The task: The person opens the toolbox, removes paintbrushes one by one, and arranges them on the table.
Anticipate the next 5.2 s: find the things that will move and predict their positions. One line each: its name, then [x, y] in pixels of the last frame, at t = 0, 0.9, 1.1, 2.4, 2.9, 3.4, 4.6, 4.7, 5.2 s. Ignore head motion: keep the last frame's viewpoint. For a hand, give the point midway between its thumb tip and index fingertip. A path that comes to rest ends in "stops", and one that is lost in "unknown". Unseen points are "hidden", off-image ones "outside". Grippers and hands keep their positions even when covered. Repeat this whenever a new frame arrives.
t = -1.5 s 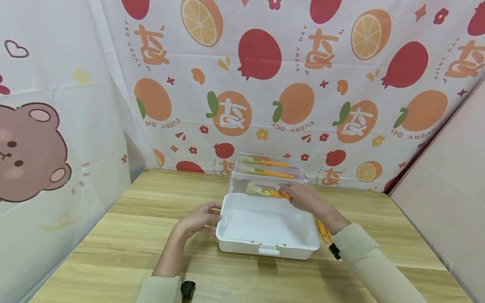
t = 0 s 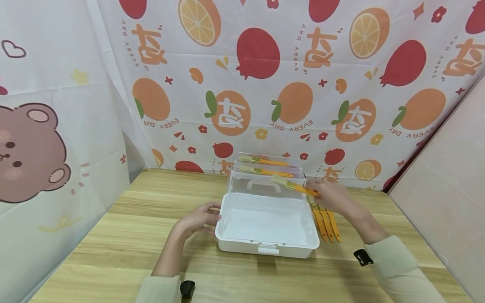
orange-handled paintbrush: [296, 187] [310, 192] [316, 193] [340, 200] [343, 202] [344, 208] [344, 216] stops
right hand: [297, 194] [308, 198] [314, 200] [339, 210] [341, 214] [343, 221] [333, 222] stops

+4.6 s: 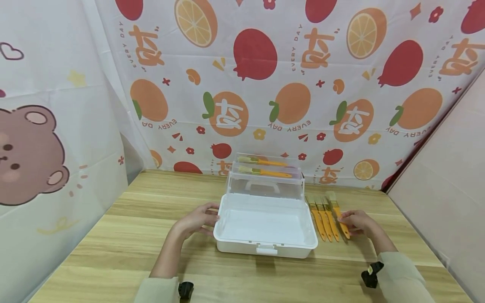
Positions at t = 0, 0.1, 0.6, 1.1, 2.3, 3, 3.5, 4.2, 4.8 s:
right hand: [328, 220] [328, 221] [327, 223] [327, 223] [327, 223] [327, 222] [328, 224] [325, 207] [305, 183]

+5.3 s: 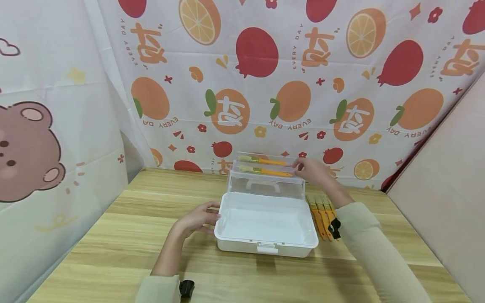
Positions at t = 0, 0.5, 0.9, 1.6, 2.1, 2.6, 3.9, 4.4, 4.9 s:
orange-handled paintbrush: [266, 172] [266, 172] [266, 172] [266, 169] [267, 165] [271, 165] [295, 170] [306, 173] [320, 177]
right hand: [281, 172] [264, 169] [260, 171] [258, 170] [261, 168] [266, 169] [295, 175] [306, 180] [320, 183]

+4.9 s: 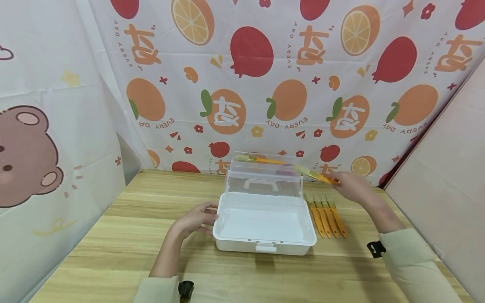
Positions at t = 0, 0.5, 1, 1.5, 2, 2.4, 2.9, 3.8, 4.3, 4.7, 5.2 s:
orange-handled paintbrush: [318, 176] [329, 179] [338, 187] [344, 196] [345, 200] [349, 205] [350, 210] [346, 213] stops
right hand: [318, 183] [330, 187] [339, 195] [344, 205] [346, 211] [348, 216] [344, 220] [337, 218] stops

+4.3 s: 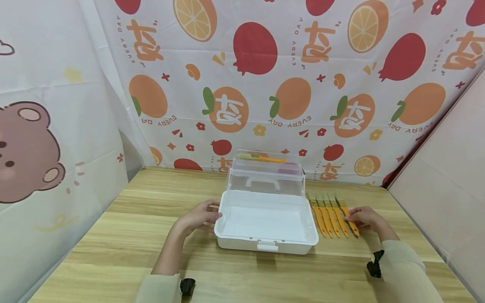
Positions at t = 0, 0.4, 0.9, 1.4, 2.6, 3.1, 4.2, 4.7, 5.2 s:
right hand: [337, 218] [336, 219] [336, 219] [335, 218] [335, 217] [336, 218] [335, 201] [323, 180] [302, 162]

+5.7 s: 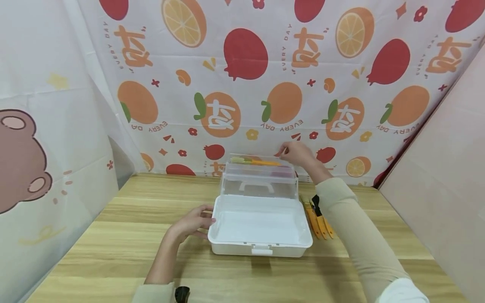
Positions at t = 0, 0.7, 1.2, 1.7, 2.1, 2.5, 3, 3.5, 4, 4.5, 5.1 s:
orange-handled paintbrush: [256, 162] [256, 162] [256, 162] [255, 161] [255, 161] [255, 159] [254, 155] [257, 156] [265, 163] [277, 168] [292, 173]
right hand: [269, 157] [250, 163] [250, 163] [251, 164] [251, 164] [250, 163] [250, 159] [252, 160] [264, 168] [276, 175] [293, 182]

